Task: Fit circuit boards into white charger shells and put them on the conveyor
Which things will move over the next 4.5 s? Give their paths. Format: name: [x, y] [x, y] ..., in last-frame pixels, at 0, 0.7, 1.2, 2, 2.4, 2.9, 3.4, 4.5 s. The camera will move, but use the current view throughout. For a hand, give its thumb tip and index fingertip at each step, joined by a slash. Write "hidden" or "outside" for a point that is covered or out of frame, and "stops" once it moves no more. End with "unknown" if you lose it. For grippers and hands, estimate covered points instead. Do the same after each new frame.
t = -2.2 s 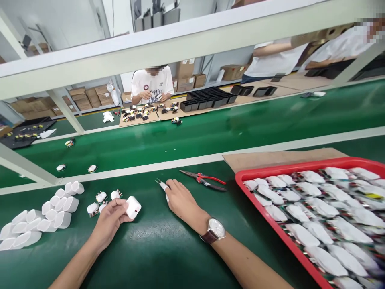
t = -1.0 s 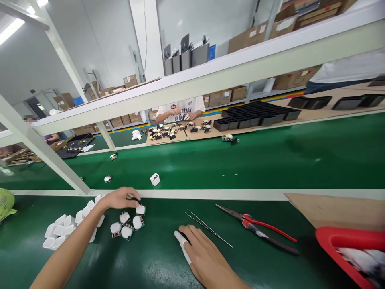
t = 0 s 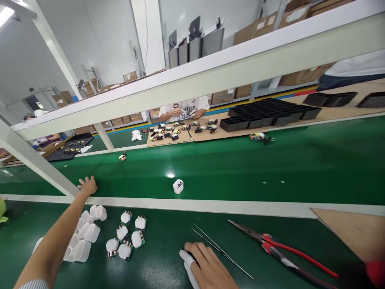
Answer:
white charger shell: hidden hidden hidden [88, 230] [152, 277] [158, 288] stops
circuit board with white pad: [86, 182] [162, 213] [226, 261] [184, 285] outside [178, 288] [170, 284] outside
left hand: [101, 182]/[98, 178] [138, 202]/[142, 197] [92, 213]/[90, 204] [96, 233]/[94, 233] outside/[159, 275] outside/[167, 274] outside/[163, 260] outside/[166, 268]
right hand: [198, 270]/[184, 263] [195, 265]/[183, 262] [236, 261]/[229, 241] [195, 256]/[188, 246] [191, 286]/[181, 245] outside/[178, 259] [191, 286]/[177, 256] outside/[168, 283]

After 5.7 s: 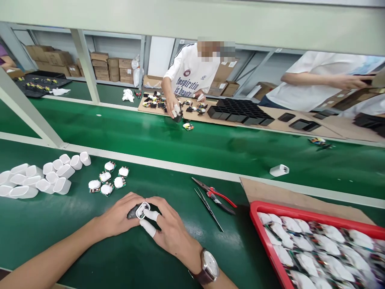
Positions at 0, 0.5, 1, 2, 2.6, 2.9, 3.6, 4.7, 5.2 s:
white charger shell: [142, 211] [144, 212] [144, 220] [141, 217] [155, 217] [164, 214] [106, 139] [131, 146] [131, 146]
white charger shell: [85, 158] [85, 158] [85, 158] [85, 158] [85, 158] [85, 158] [85, 158] [137, 202] [134, 203]
circuit board with white pad: [123, 171] [123, 171] [123, 171] [123, 171] [123, 171] [123, 171] [123, 171] [153, 192] [145, 206]
circuit board with white pad: [144, 211] [145, 212] [150, 217] [147, 214] [149, 214] hidden hidden hidden hidden
metal tweezers: [209, 209] [209, 209] [201, 198] [156, 213] [169, 192] [174, 186] [184, 194] stops
left hand: [143, 218]/[148, 204] [139, 218]/[145, 199] [142, 221]/[148, 225] [142, 218]/[150, 212] [142, 218]/[149, 220] [142, 199]/[142, 202] [103, 142]/[100, 134] [138, 212]/[140, 186] [134, 209]/[137, 188]
right hand: [145, 221]/[142, 213] [147, 219]/[139, 213] [208, 207]/[202, 206] [171, 218]/[167, 227] [173, 195]/[169, 187] [181, 197]/[174, 193] [177, 198]/[169, 193] [157, 199]/[154, 190] [152, 212]/[144, 197]

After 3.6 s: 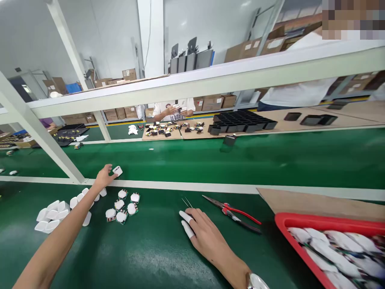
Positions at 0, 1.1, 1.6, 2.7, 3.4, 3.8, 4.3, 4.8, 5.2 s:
white charger shell: [117, 171] [215, 176] stops
white charger shell: [103, 192] [150, 227] [147, 229] [152, 235] [153, 238] [154, 237] [155, 238] [148, 221] [122, 169]
circuit board with white pad: [135, 197] [165, 217] [155, 228] [151, 234] [152, 237] [152, 236] [156, 238] hidden hidden
left hand: [116, 174]/[113, 167] [152, 240]/[151, 212] [148, 237]/[147, 213] [151, 246]/[150, 217] [149, 246]/[151, 217] [149, 247]/[151, 218] [148, 245]/[156, 246] [145, 214]/[145, 217] [125, 169]/[122, 163]
right hand: [189, 221]/[180, 216] [170, 224]/[166, 215] [163, 236]/[152, 219] [154, 247]/[146, 234] [159, 242]/[150, 240] [158, 243]/[150, 235] [168, 229]/[158, 221] [169, 236]/[159, 228] [169, 230]/[160, 227]

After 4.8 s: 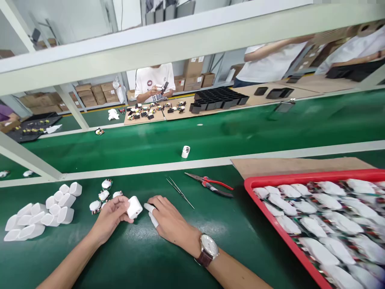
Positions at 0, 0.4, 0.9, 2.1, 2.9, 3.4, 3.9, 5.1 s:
white charger shell: [134, 207] [105, 160] [202, 149] stops
white charger shell: [75, 189] [75, 189] [69, 192] [119, 215] [119, 219] [123, 218] [127, 214] [123, 220]
circuit board with white pad: [117, 194] [117, 194] [116, 198] [137, 215] [135, 217] [133, 219] [138, 217] [137, 220]
metal tweezers: [180, 193] [180, 193] [180, 193] [180, 193] [180, 193] [180, 193] [172, 185] [149, 216]
left hand: [129, 202]/[131, 204] [107, 158]/[103, 153] [81, 191]/[82, 182] [133, 223]/[130, 199] [134, 225]/[134, 202] [134, 230]/[135, 209] [132, 227]/[139, 224] [137, 227]/[136, 213]
right hand: [155, 216]/[146, 211] [155, 211]/[146, 210] [122, 209]/[122, 201] [147, 220]/[137, 207] [148, 224]/[134, 212] [139, 226]/[132, 218] [171, 192]/[168, 188] [159, 218]/[156, 224]

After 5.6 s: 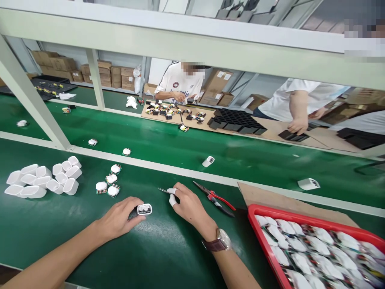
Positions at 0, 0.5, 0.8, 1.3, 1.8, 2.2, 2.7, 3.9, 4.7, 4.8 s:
white charger shell: [144, 210] [143, 200] [133, 156] [246, 169] stops
white charger shell: [73, 173] [73, 173] [73, 173] [76, 172] [78, 172] [80, 172] [138, 203] [138, 208] [141, 211] [141, 211]
circuit board with white pad: [126, 151] [126, 151] [126, 151] [126, 151] [153, 158] [148, 190] [149, 193] [145, 212] [142, 213] [142, 214]
circuit board with white pad: [92, 142] [92, 142] [92, 142] [115, 143] [132, 181] stops
metal tweezers: [167, 192] [169, 187] [180, 183] [181, 187] [182, 190] stops
left hand: [142, 216]/[145, 206] [142, 197]/[140, 197] [135, 160]/[133, 153] [118, 147]/[120, 142] [111, 175]/[112, 167] [85, 169]/[83, 174] [143, 214]/[141, 198] [148, 216]/[141, 201] [147, 217]/[145, 204] [148, 219]/[145, 205]
right hand: [176, 194]/[169, 194] [176, 195]/[170, 191] [185, 193]/[178, 189] [173, 181]/[168, 175] [155, 160]/[152, 158] [160, 200]/[151, 193] [160, 201]/[154, 193] [154, 217]/[150, 204] [150, 219]/[145, 211] [149, 220]/[145, 210]

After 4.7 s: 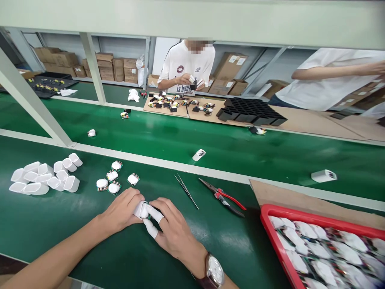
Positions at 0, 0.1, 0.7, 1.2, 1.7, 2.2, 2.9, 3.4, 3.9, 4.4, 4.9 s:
white charger shell: [141, 210] [141, 211] [140, 206] [136, 207] [133, 206] [131, 207] [144, 211] [163, 198] [140, 142] [161, 147] [161, 147]
white charger shell: [75, 160] [75, 160] [75, 160] [75, 160] [75, 160] [75, 160] [75, 160] [75, 160] [75, 160] [75, 160] [101, 174]
circuit board with white pad: [144, 210] [145, 211] [139, 208] [131, 210] [128, 207] [127, 208] [145, 213] hidden hidden hidden hidden
circuit board with white pad: [91, 132] [91, 132] [91, 132] [91, 132] [91, 132] [91, 132] [91, 132] [91, 132] [91, 132] [234, 182] [183, 211]
metal tweezers: [186, 191] [186, 191] [186, 191] [158, 205] [153, 204] [153, 202] [170, 186] [179, 181] [183, 180] [185, 181] [191, 191]
left hand: [148, 216]/[146, 203] [148, 218]/[146, 204] [145, 215]/[146, 197] [142, 209]/[142, 199] [142, 209]/[141, 198] [142, 209]/[141, 198] [141, 211]/[147, 213] [142, 182]/[140, 185] [139, 141]/[139, 137] [169, 171]/[175, 170] [91, 163]/[86, 159]
right hand: [150, 219]/[144, 211] [149, 219]/[144, 210] [164, 200]/[164, 186] [168, 210]/[158, 208] [160, 205]/[157, 212] [164, 204]/[160, 211] [178, 191]/[170, 185] [186, 195]/[178, 190] [191, 192]/[183, 184] [192, 192]/[183, 184] [165, 198]/[162, 196]

